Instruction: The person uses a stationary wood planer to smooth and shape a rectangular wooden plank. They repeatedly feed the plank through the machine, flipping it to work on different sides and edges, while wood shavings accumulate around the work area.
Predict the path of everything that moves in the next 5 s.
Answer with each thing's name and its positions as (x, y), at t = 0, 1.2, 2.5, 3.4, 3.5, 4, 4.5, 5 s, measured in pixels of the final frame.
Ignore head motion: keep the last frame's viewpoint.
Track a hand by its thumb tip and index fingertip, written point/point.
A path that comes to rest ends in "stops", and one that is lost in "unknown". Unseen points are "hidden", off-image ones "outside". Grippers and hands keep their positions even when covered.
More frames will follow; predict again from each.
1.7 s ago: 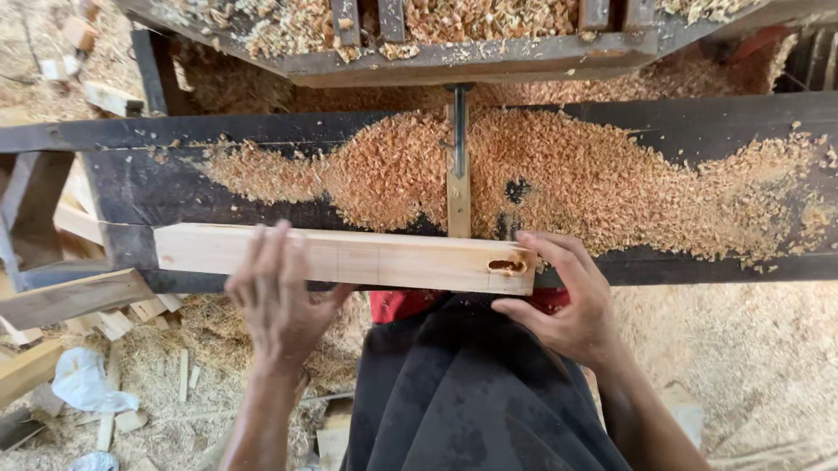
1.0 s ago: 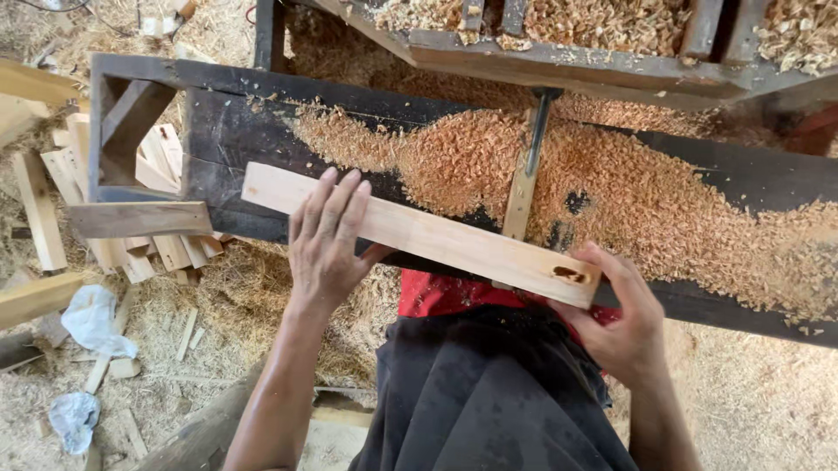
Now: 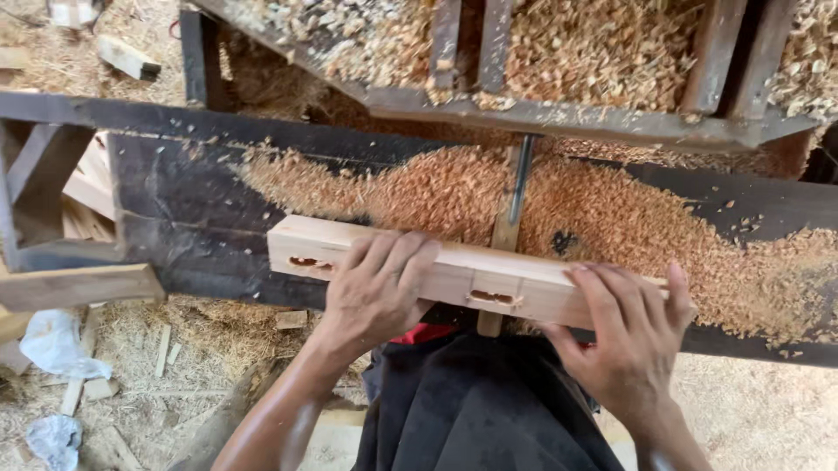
pale wooden plank with slots: (474, 277) (476, 250) (486, 255) (497, 235) (498, 236) (502, 260) (504, 254) (519, 232)
left hand: (422, 284)/(431, 243) (420, 250)/(433, 206) (424, 263)/(435, 215) (435, 234)/(439, 189) (436, 244)/(437, 197) (438, 267)/(449, 220) (439, 250)/(453, 205) (451, 232)/(452, 191)
right hand: (537, 318)/(575, 272) (557, 285)/(579, 247) (561, 283)/(585, 246) (583, 260)/(591, 219) (574, 259)/(591, 219) (582, 286)/(598, 250) (576, 281)/(597, 246) (592, 257)/(605, 216)

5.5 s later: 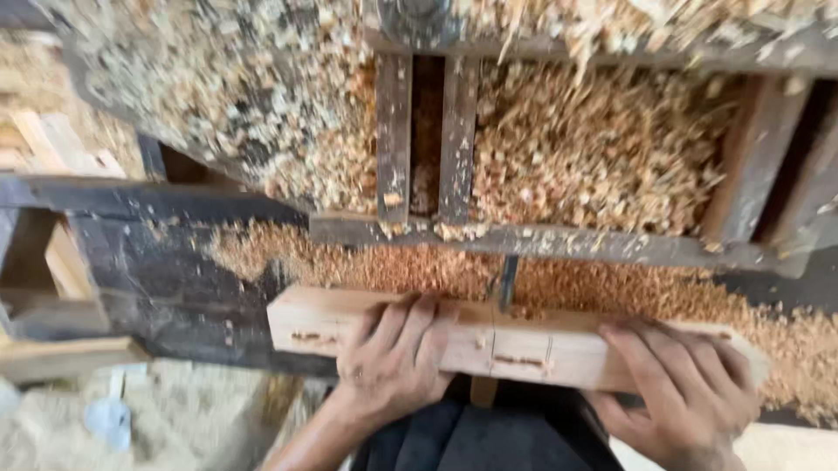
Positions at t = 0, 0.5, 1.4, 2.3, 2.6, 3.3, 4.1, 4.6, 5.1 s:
pale wooden plank with slots: (513, 344) (512, 346) (522, 327) (501, 337) (516, 324) (501, 335) (501, 347) (480, 362) (485, 323)
left hand: (440, 348)/(440, 310) (439, 339)/(448, 300) (451, 318)/(448, 283) (434, 336)/(433, 290) (441, 341)/(447, 295) (427, 333)/(432, 303) (432, 328)/(442, 287) (415, 339)/(417, 306) (429, 317)/(442, 281)
right hand: (597, 370)/(617, 332) (595, 372)/(618, 337) (613, 346)/(627, 308) (603, 343)/(610, 309) (591, 332)/(625, 295) (575, 362)/(599, 327) (588, 354)/(600, 323) (571, 383)/(581, 347) (548, 354)/(587, 325)

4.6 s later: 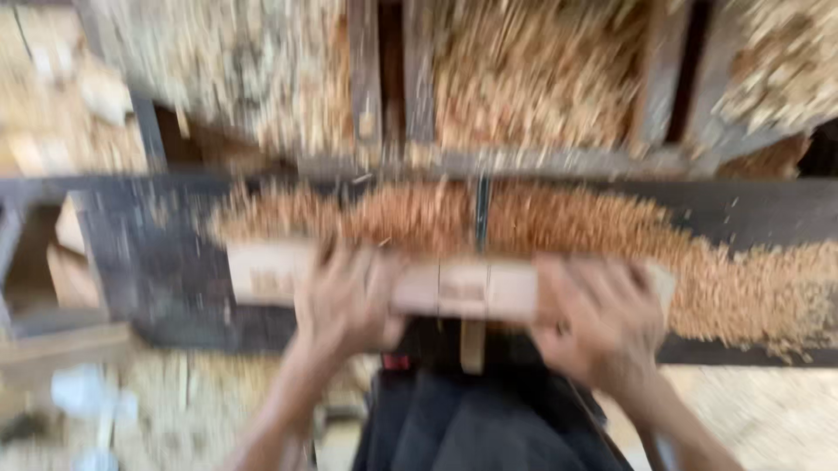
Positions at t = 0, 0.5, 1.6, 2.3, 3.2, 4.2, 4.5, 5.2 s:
pale wooden plank with slots: (452, 285) (457, 253) (451, 245) (450, 303) (391, 301) (492, 299) (484, 294) (484, 287)
left hand: (389, 273)/(389, 238) (403, 254)/(411, 212) (419, 275)/(390, 220) (428, 329)/(399, 289) (389, 427)/(407, 330) (378, 318)/(367, 273) (357, 287)/(362, 258) (358, 275)/(362, 250)
right hand: (542, 299)/(546, 255) (521, 283)/(553, 242) (495, 283)/(529, 233) (529, 328)/(539, 301) (513, 381)/(537, 317) (534, 322)/(556, 266) (550, 303)/(559, 272) (548, 301)/(560, 264)

